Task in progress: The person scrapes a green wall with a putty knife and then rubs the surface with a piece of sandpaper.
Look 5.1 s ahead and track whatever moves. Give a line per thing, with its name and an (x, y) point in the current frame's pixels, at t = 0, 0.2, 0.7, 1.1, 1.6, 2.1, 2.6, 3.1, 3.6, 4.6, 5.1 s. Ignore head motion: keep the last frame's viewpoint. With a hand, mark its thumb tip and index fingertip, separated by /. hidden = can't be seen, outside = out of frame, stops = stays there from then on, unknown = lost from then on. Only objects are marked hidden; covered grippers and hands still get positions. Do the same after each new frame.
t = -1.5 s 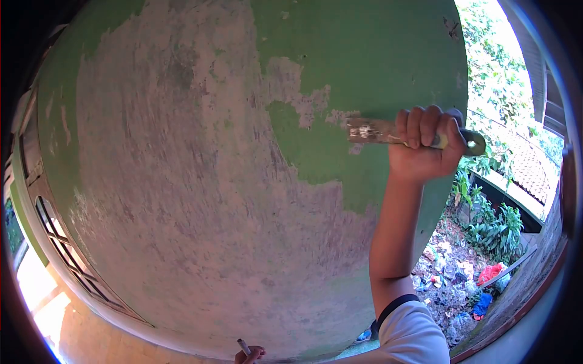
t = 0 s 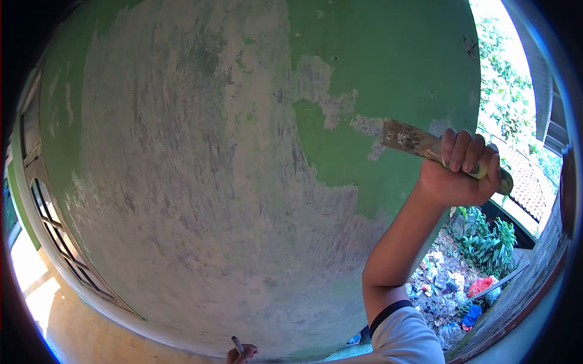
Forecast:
green-handled putty knife: (446, 155) (416, 141) (428, 148) (402, 137) (431, 155) (421, 138) (455, 161) (432, 139) (458, 149) (453, 146) (429, 138)
right hand: (491, 157)/(479, 166) (467, 137)/(455, 151) (475, 143)/(465, 154) (457, 131)/(449, 141) (476, 148)/(464, 161) (465, 127)/(451, 140) (489, 156)/(473, 169) (467, 127)/(456, 138) (489, 142)/(479, 150) (486, 144)/(478, 155) (472, 130)/(461, 143)

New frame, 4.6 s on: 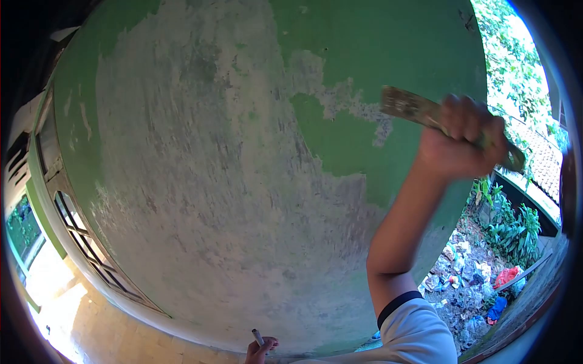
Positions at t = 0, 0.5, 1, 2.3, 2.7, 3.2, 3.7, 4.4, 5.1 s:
green-handled putty knife: (453, 123) (425, 117) (452, 128) (448, 127) (434, 117) (464, 131) (420, 116) (293, 302) (341, 316)
gray piece of sandpaper: (258, 338) (258, 338) (257, 338) (260, 341) (259, 341) (261, 340) (260, 341) (258, 341) (260, 310)
left hand: (271, 342)/(275, 342) (270, 342)/(274, 341) (269, 342)/(274, 343) (273, 345)/(278, 346) (271, 345)/(276, 345) (273, 343)/(278, 343) (272, 344)/(277, 345) (270, 344)/(274, 345) (276, 313)/(276, 314)
right hand: (489, 118)/(480, 131) (470, 104)/(459, 119) (495, 126)/(482, 139) (479, 109)/(468, 121) (480, 106)/(474, 121) (503, 125)/(495, 137) (466, 96)/(456, 117) (285, 313)/(290, 307) (336, 317)/(337, 315)

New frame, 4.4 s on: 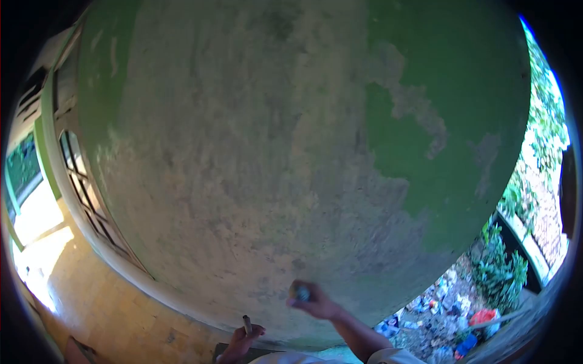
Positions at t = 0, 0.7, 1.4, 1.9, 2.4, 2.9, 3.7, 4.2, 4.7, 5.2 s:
green-handled putty knife: (301, 294) (337, 315) (375, 313) (328, 316) (280, 312) (260, 309) (270, 312) (293, 314) (305, 317) (311, 323)
gray piece of sandpaper: (247, 325) (260, 295) (259, 268) (258, 271) (263, 310) (242, 316) (244, 316) (269, 299) (277, 302) (282, 303)
left hand: (259, 331)/(263, 332) (275, 300)/(274, 301) (272, 274)/(270, 277) (272, 281)/(270, 284) (271, 321)/(266, 325) (243, 319)/(249, 320) (240, 318)/(239, 308) (268, 314)/(270, 296) (275, 303)/(277, 293) (271, 301)/(269, 281)
right hand: (292, 305)/(296, 299) (332, 315)/(332, 313) (372, 311)/(372, 308) (315, 316)/(320, 315) (269, 315)/(271, 303) (249, 312)/(251, 309) (256, 318)/(258, 314) (279, 303)/(285, 308) (291, 305)/(298, 310) (301, 318)/(301, 309)

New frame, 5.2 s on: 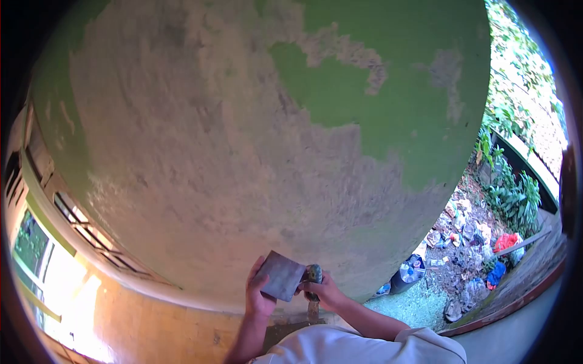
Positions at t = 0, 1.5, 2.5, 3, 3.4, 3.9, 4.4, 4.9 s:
green-handled putty knife: (313, 289) (294, 287) (304, 276) (306, 280) (309, 278) (308, 280) (310, 276) (314, 277)
gray piece of sandpaper: (280, 276) (268, 281) (271, 285) (272, 290) (280, 290) (274, 289) (281, 276) (278, 282)
left hand: (267, 277)/(263, 258) (260, 281)/(268, 273) (240, 289)/(240, 273) (251, 290)/(246, 283) (260, 299)/(258, 287) (256, 296)/(249, 289) (263, 289)/(262, 274) (263, 290)/(255, 285)
right hand: (302, 286)/(300, 277) (282, 283)/(286, 279) (289, 279)/(291, 272) (290, 282)/(291, 277) (294, 278)/(296, 272) (292, 279)/(295, 274) (299, 265)/(302, 257) (296, 274)/(300, 270)

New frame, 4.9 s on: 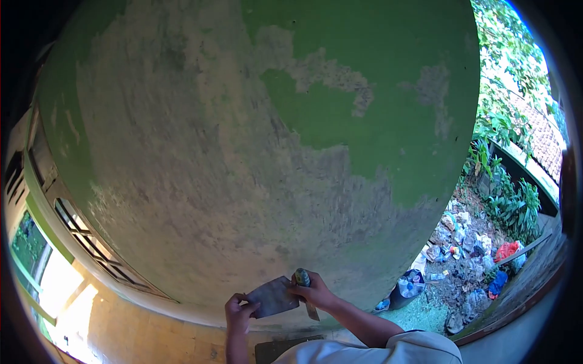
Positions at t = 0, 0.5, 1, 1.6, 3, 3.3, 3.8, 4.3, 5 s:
green-handled putty knife: (307, 292) (300, 297) (306, 294) (334, 297) (383, 300) (392, 311) (399, 315) (411, 311) (407, 314)
gray piece of sandpaper: (272, 297) (271, 292) (288, 285) (253, 88) (371, 85) (438, 92) (434, 80) (433, 186) (311, 74)
left hand: (258, 304)/(251, 299) (262, 304)/(251, 290) (293, 300)/(287, 282) (281, 106)/(275, 68) (390, 116)/(390, 80) (446, 118)/(451, 93) (444, 106)/(451, 82) (435, 203)/(445, 182) (341, 98)/(341, 62)
right hand: (290, 289)/(294, 285) (287, 286)/(290, 281) (300, 276)/(300, 273) (335, 276)/(334, 280) (398, 281)/(398, 285) (409, 295)/(406, 300) (421, 300)/(416, 306) (443, 301)/(426, 299) (440, 302)/(423, 300)

